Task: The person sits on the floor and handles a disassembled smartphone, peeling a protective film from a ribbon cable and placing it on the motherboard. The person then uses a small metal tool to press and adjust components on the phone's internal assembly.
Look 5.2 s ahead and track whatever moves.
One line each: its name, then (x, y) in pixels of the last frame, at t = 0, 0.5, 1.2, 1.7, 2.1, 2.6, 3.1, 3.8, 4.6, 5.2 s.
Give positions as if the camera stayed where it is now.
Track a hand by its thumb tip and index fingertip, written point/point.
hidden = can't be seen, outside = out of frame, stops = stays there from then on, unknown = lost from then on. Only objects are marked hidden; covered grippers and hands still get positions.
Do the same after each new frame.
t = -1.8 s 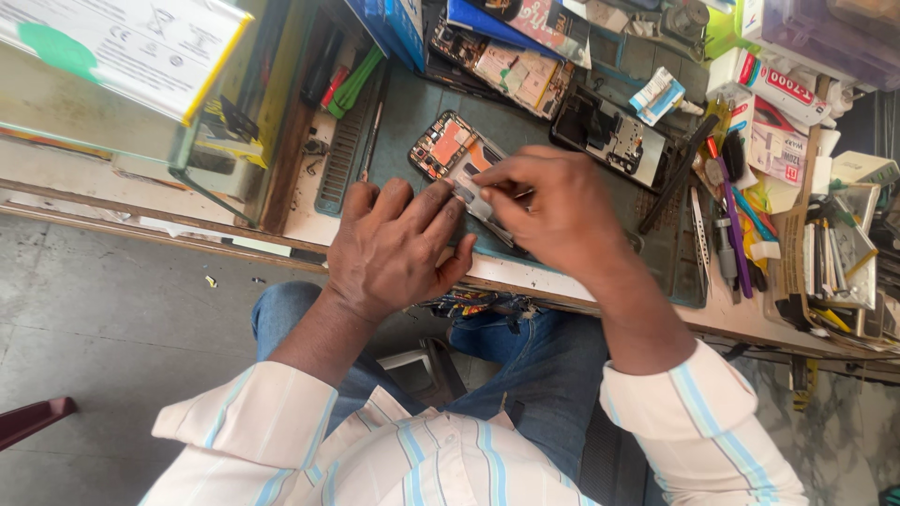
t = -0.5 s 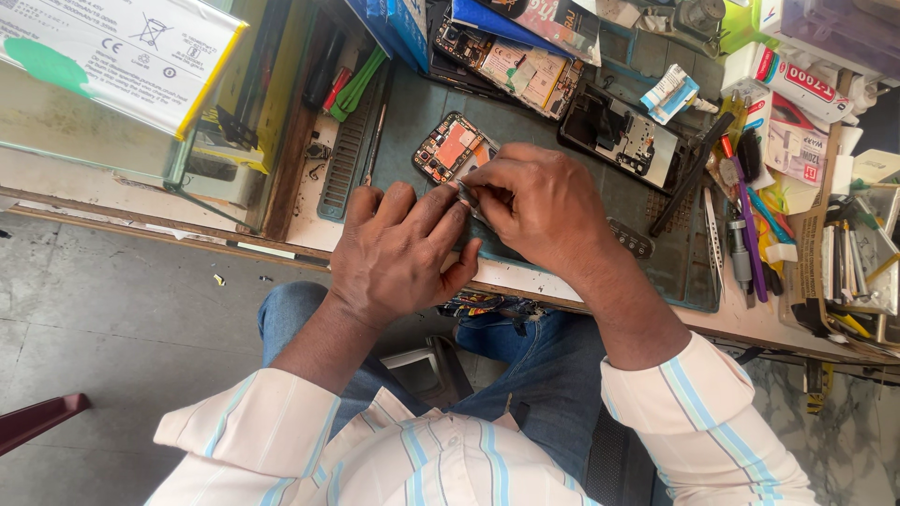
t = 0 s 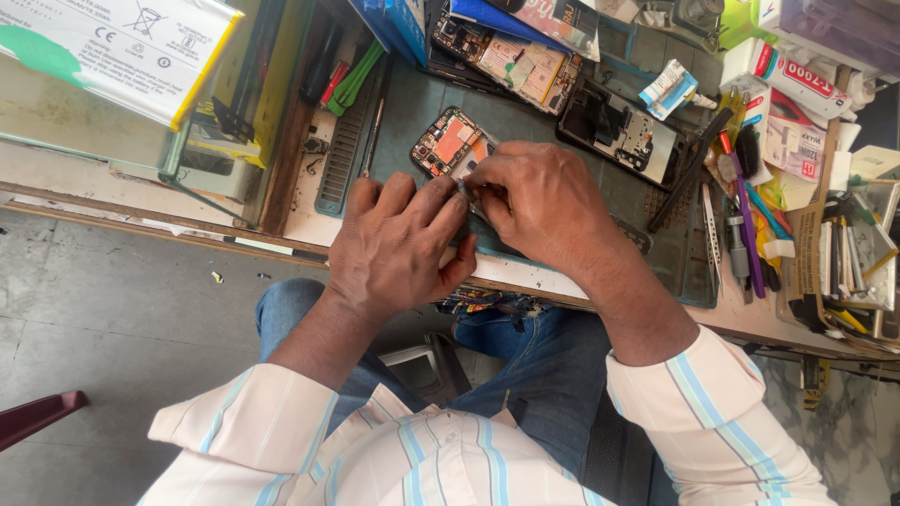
right hand: (482, 195)/(476, 183) (487, 199)/(483, 191) (498, 206)/(494, 201) (509, 215)/(505, 210) (510, 209)/(506, 203) (530, 216)/(524, 194) (516, 224)/(508, 211) (516, 224)/(511, 215) (525, 233)/(519, 224) (525, 239)/(516, 225)

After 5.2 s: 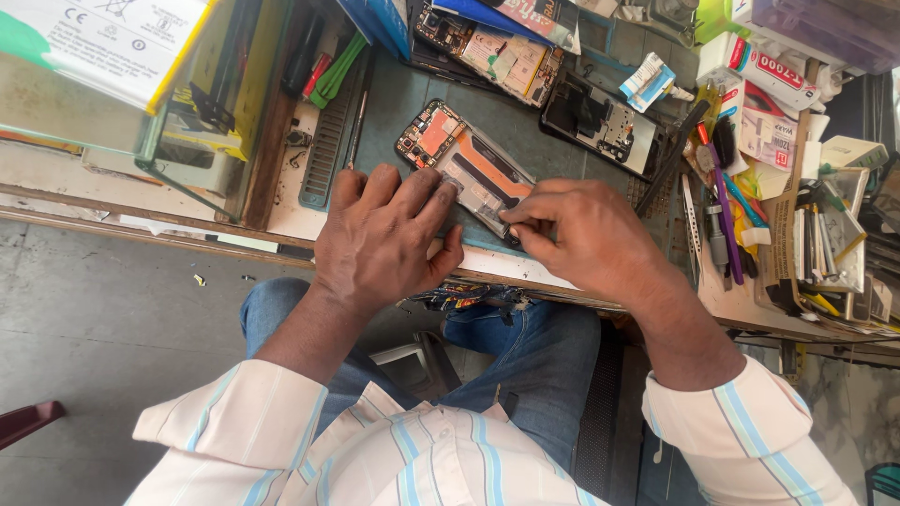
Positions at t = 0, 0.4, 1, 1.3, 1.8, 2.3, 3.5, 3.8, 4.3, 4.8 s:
right hand: (518, 234)/(509, 220) (524, 229)/(516, 213) (521, 231)/(513, 219) (525, 233)/(517, 223) (531, 237)/(520, 228) (528, 237)/(518, 226) (532, 216)/(519, 223) (535, 190)/(522, 184) (486, 175)/(478, 160) (476, 156)/(469, 151)

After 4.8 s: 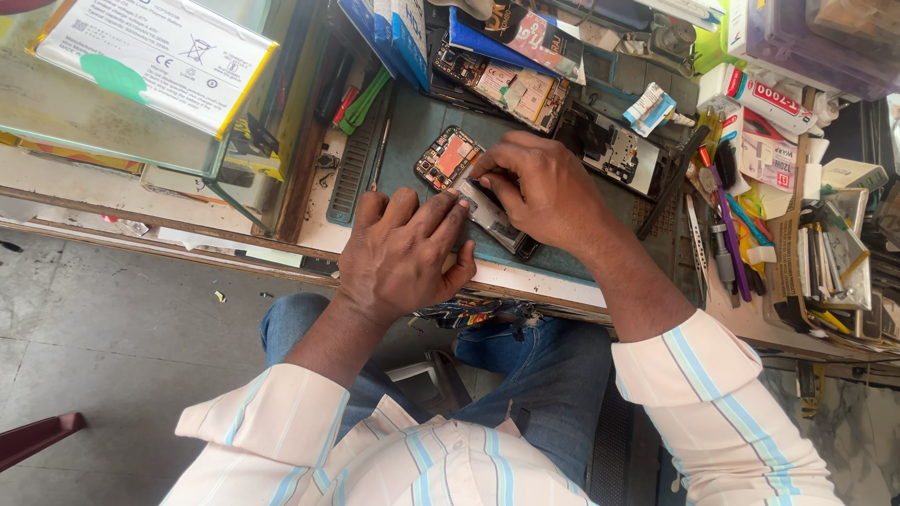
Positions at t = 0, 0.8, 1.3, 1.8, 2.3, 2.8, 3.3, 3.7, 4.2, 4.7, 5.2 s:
translucent protective film strip: (482, 211) (482, 211) (474, 202) (465, 192) (501, 211) (543, 223) (558, 217) (549, 206) (532, 209) (546, 227) (526, 258)
left hand: (468, 240)/(459, 203) (466, 240)/(457, 203) (465, 238)/(457, 200) (464, 241)/(455, 201) (466, 242)/(458, 204) (467, 241)/(458, 204) (467, 241)/(461, 204) (467, 240)/(461, 203) (471, 242)/(464, 201) (468, 241)/(460, 201) (487, 249)/(460, 214)
right hand: (488, 179)/(481, 174) (485, 174)/(481, 172) (470, 188)/(477, 178) (470, 187)/(480, 174) (512, 196)/(520, 189) (558, 214)/(564, 214) (568, 203)/(576, 208) (557, 189)/(564, 195) (531, 194)/(540, 194) (557, 210)/(563, 220) (533, 259)/(525, 264)

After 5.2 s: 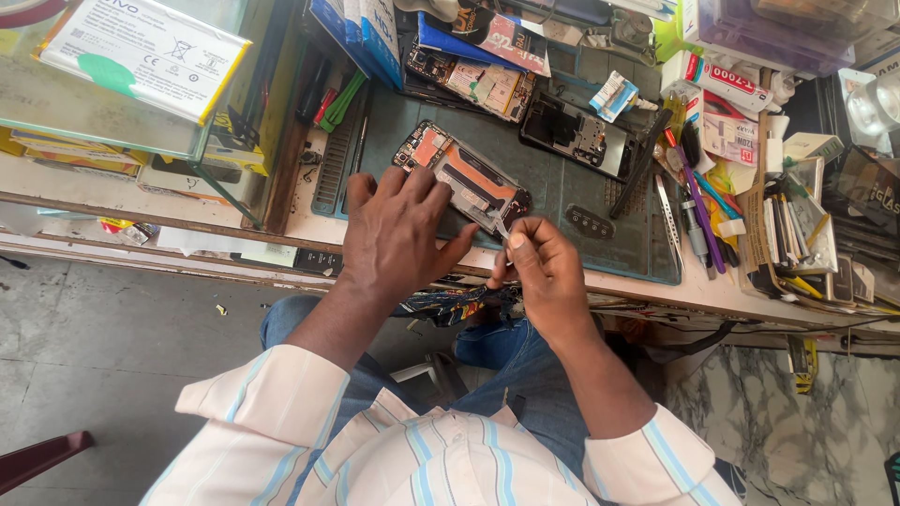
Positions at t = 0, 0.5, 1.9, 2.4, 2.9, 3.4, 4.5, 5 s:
translucent protective film strip: (502, 229) (494, 213) (490, 200) stops
left hand: (468, 231)/(439, 199) (476, 227)/(445, 186) (489, 199)/(474, 209) stops
right hand: (513, 237)/(506, 243) (500, 200)/(502, 206) (519, 214)/(517, 202) (509, 222)/(512, 219) (514, 226)/(517, 222) (511, 225)/(515, 222) (506, 230)/(508, 229) (504, 231)/(506, 230)

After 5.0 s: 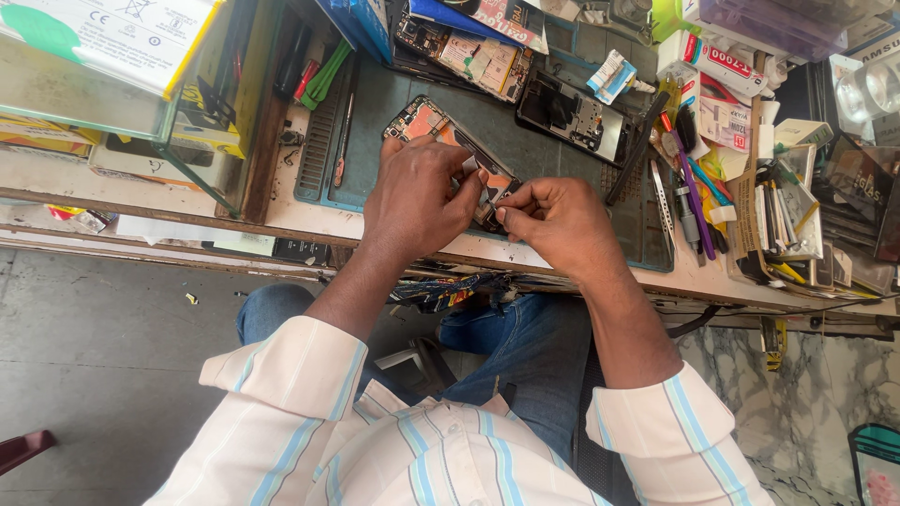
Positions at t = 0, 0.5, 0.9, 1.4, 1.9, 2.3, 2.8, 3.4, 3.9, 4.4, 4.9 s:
translucent protective film strip: (477, 177) (475, 176) (473, 173) (471, 169) (470, 168) (466, 165) (463, 161) (457, 155) (406, 144) (384, 153) (451, 171)
left hand: (479, 173)/(466, 189) (477, 171)/(464, 187) (478, 173)/(467, 184) (477, 172)/(467, 180) (476, 173)/(467, 177) (474, 168)/(463, 174) (468, 168)/(457, 182) (464, 161)/(453, 176) (428, 144)/(439, 156) (403, 151)/(425, 165) (449, 177)/(443, 168)
right hand: (497, 211)/(498, 210) (497, 217)/(498, 213) (496, 217)/(497, 213) (495, 218)/(494, 213) (496, 221)/(496, 214) (493, 223)/(495, 217) (493, 218)/(494, 212) (488, 222)/(491, 217) (520, 205)/(502, 180) (519, 201)/(506, 181) (513, 193)/(512, 179)

